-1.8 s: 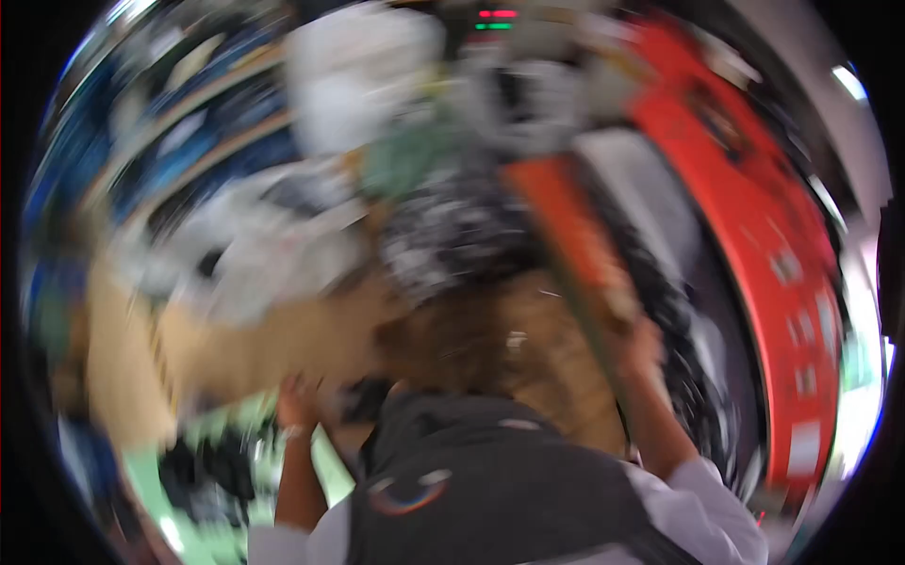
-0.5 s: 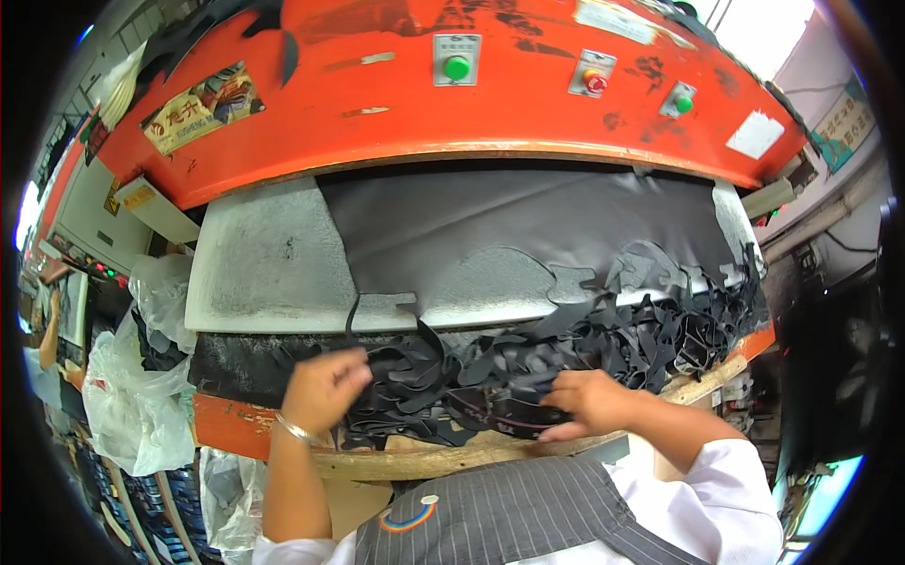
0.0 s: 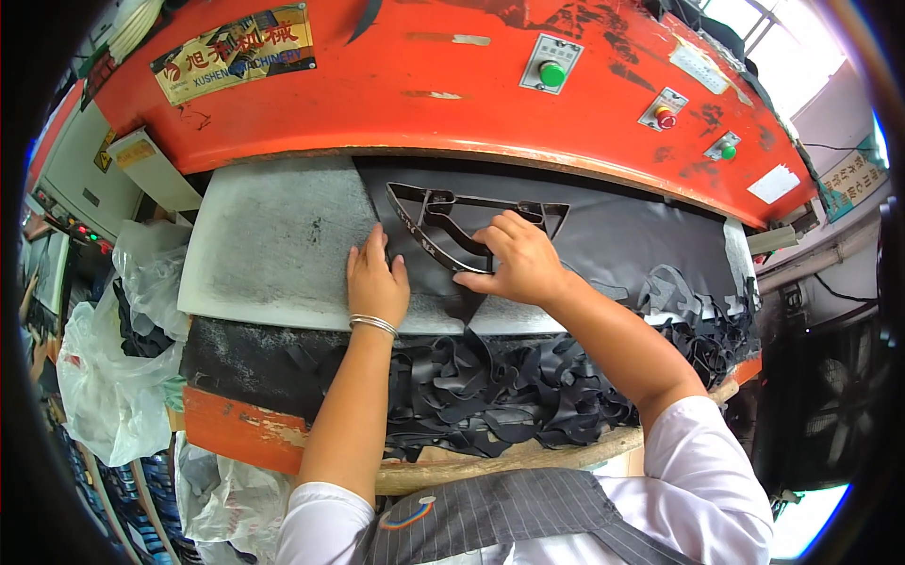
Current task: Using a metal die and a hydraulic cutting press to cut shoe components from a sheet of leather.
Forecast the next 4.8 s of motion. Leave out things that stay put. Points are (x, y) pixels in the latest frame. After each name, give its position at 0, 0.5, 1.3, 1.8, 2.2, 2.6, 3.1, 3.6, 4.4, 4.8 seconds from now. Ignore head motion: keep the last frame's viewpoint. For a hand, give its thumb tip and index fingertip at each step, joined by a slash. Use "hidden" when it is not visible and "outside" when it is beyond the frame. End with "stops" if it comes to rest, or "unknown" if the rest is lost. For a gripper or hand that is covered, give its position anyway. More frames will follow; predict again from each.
curved metal cutting die: (467, 230) (447, 229) (461, 239) (446, 248) (446, 248) (446, 248) (446, 248) (454, 327) (495, 274) (503, 282)
sliding press table with white cutting board and wooden handle: (467, 332) (467, 332) (467, 332) (467, 332) (467, 332) (490, 282) (488, 313) (492, 398) stops
left hand: (397, 259)/(379, 226) (365, 238)/(360, 225) (374, 237)/(371, 225) (394, 245)/(386, 234) (658, 229)/(644, 233) (474, 431)/(458, 433) (453, 471)/(438, 469) (434, 410)/(422, 375) (422, 326)/(412, 294) (410, 318)/(405, 310)
right hand: (465, 280)/(481, 241) (481, 270)/(501, 212) (497, 277)/(511, 251) (725, 225)/(723, 209) (776, 210)/(773, 216) (568, 450)/(566, 418) (572, 465)/(559, 449) (401, 355)/(405, 344) (557, 269)/(559, 263) (557, 328)/(581, 279)

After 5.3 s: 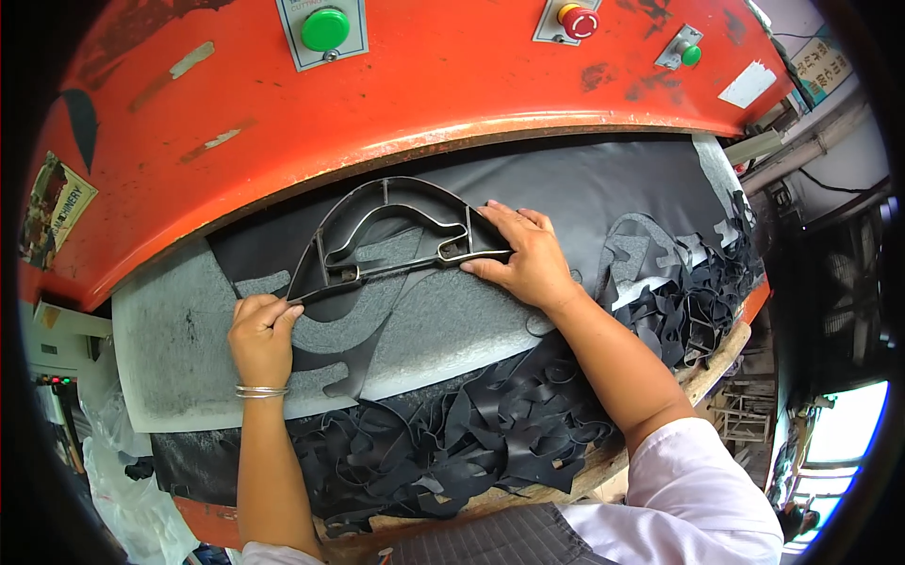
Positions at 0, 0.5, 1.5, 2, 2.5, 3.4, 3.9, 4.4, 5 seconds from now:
curved metal cutting die: (394, 237) (395, 271) (395, 271) (395, 271) (397, 223) (568, 224) (556, 220) stops
sliding press table with white cutting board and wooden handle: (452, 376) (452, 376) (491, 325) (473, 324) (482, 310) stops
left hand: (295, 312)/(287, 305) (277, 324)/(265, 312) (445, 543)/(433, 537) (381, 485)/(371, 477) (327, 224)/(323, 211) (523, 279)/(495, 240) (505, 273)/(489, 256) (501, 277)/(489, 257) (506, 275)/(491, 249)
right hand: (469, 269)/(485, 210) (535, 240)/(571, 167) (491, 529)/(487, 518) (490, 531)/(483, 507) (419, 507)/(398, 458) (615, 322)/(606, 166) (586, 272)/(552, 183) (599, 251)/(608, 222) (600, 254)/(609, 220)

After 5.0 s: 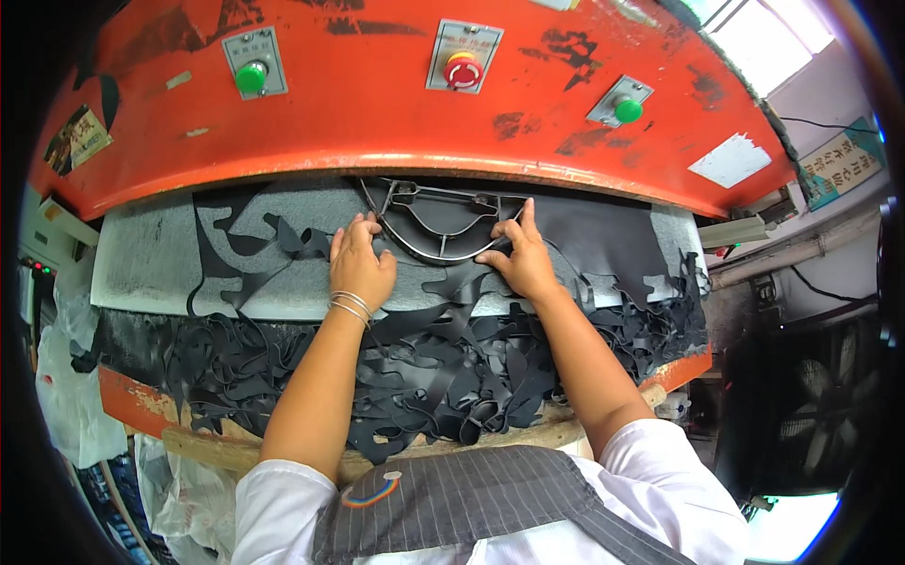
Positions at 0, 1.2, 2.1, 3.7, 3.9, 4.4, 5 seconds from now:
curved metal cutting die: (443, 218) hidden (451, 236) (499, 195) (496, 196) hidden hidden
sliding press table with white cutting board and wooden handle: (417, 318) (408, 293) (437, 322) (437, 322) (437, 322) (437, 322) (459, 323)
left hand: (382, 252)/(374, 227) (410, 477)/(403, 470) (412, 282)/(405, 262) (400, 229)/(395, 219) (402, 229)/(397, 215) (198, 152)/(198, 182) (411, 454)/(401, 451)
right hand: (480, 260)/(495, 231) (499, 460)/(507, 439) (392, 244)/(392, 241) (532, 240)/(549, 199) (532, 240)/(551, 197) (631, 168)/(645, 172) (508, 452)/(512, 425)

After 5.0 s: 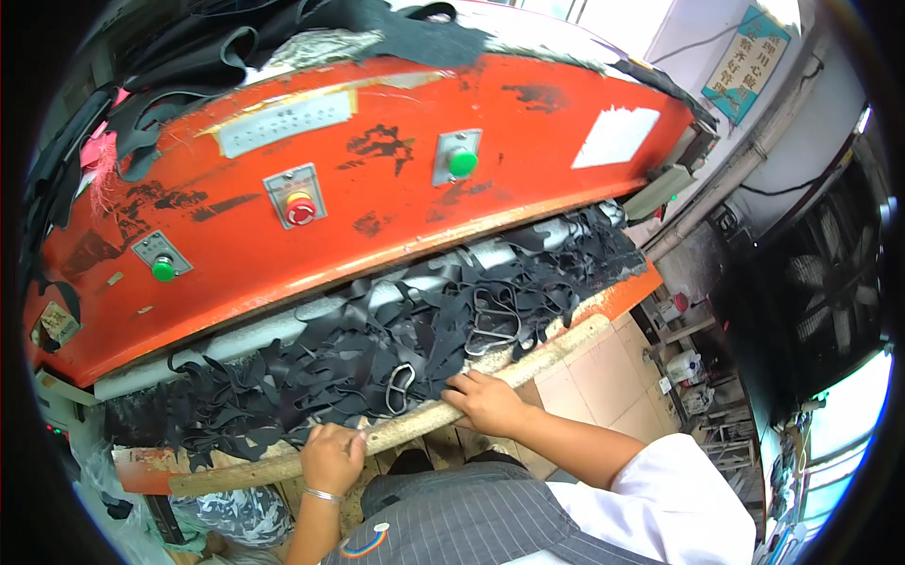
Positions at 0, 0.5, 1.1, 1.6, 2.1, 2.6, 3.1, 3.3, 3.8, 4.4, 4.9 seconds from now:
curved metal cutting die: hidden (400, 210) (381, 211) (421, 161) (554, 191) (496, 205) (483, 211) (477, 210) (487, 209) (476, 205) hidden
sliding press table with white cutting board and wooden handle: (389, 332) (426, 294) (448, 289) stops
left hand: (363, 437)/(356, 438) (352, 418)/(341, 424) (329, 212)/(319, 210) (319, 218)/(318, 196) (543, 250)/(542, 228) (449, 239)/(438, 223) (447, 239)/(436, 223) (444, 240)/(434, 225) (448, 240)/(440, 227) (435, 236)/(426, 222) (137, 241)/(113, 264)
right hand: (458, 424)/(449, 396) (479, 391)/(466, 375) (554, 248)/(551, 222) (532, 291)/(500, 266) (562, 176)/(540, 169) (480, 192)/(480, 193) (462, 200)/(464, 199) (486, 204)/(490, 177) (499, 243)/(515, 224) (490, 242)/(504, 215) (436, 177)/(451, 150)

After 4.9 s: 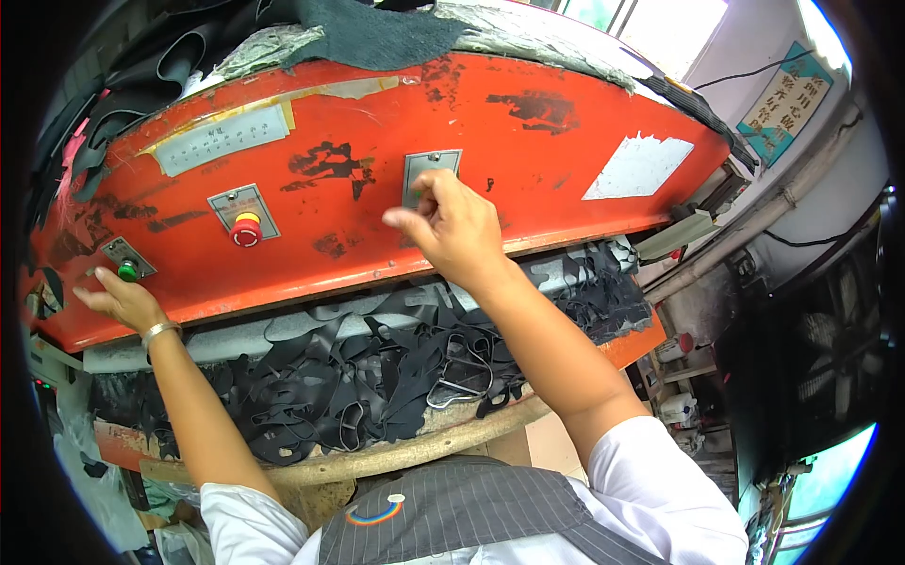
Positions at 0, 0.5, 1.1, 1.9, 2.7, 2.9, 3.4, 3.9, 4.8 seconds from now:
curved metal cutting die: hidden hidden (485, 240) (496, 304) (498, 351) (513, 361) (539, 381) (489, 320) (465, 264)
sliding press table with white cutting board and wooden handle: (375, 332) (395, 369) (432, 324) (453, 313) stops
left hand: (101, 260)/(84, 275) (392, 443)/(388, 435) (437, 438)/(426, 434) (411, 296)/(464, 294) (466, 334)/(433, 317) (481, 346)/(427, 314) (497, 364)/(469, 337) (489, 310)/(464, 297) (395, 332)/(389, 325)
right hand: (395, 221)/(419, 188) (487, 438)/(493, 413) (502, 395)/(496, 368) (520, 342)/(499, 321) (525, 415)/(496, 327) (523, 426)/(482, 356) (560, 430)/(486, 354) (514, 368)/(483, 291) (494, 308)/(480, 254)

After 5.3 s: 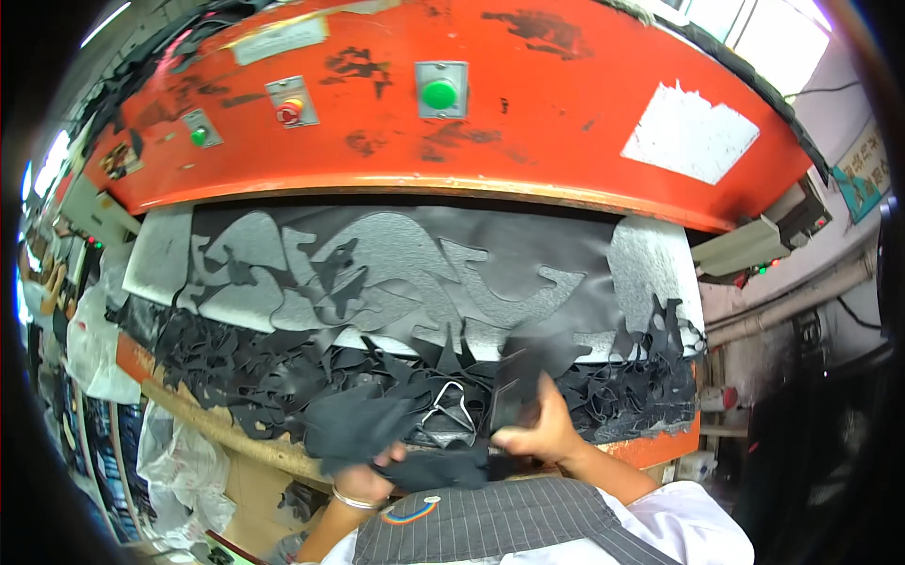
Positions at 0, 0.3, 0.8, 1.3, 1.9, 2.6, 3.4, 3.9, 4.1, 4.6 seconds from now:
curved metal cutting die: (526, 391) (568, 369) (571, 318) (447, 394) (552, 238) (557, 242) (552, 241) (556, 245) (555, 246) (553, 260)
black leather sheet: (417, 247) (417, 247) (417, 247) (417, 247) (417, 247) (417, 247) (417, 247) (417, 247) (417, 247) (430, 226)
bunch of cut black leather pieces: (361, 428) (287, 475) (380, 542) hidden hidden hidden hidden hidden hidden hidden
left hand: (364, 429)/(379, 446) (241, 471)/(267, 495) (357, 562)/(358, 558) (314, 564)/outside (393, 246)/(390, 231) (471, 233)/(468, 224) (462, 226)/(457, 219) (475, 235)/(469, 227) (477, 238)/(470, 230) (483, 260)/(481, 228)
right hand: (498, 431)/(508, 371) (547, 403)/(557, 337) (608, 355)/(614, 304) (485, 426)/(477, 367) (554, 276)/(575, 230) (588, 309)/(609, 265) (595, 307)/(610, 267) (595, 313)/(600, 295) (594, 315)/(600, 297) (589, 255)/(599, 242)

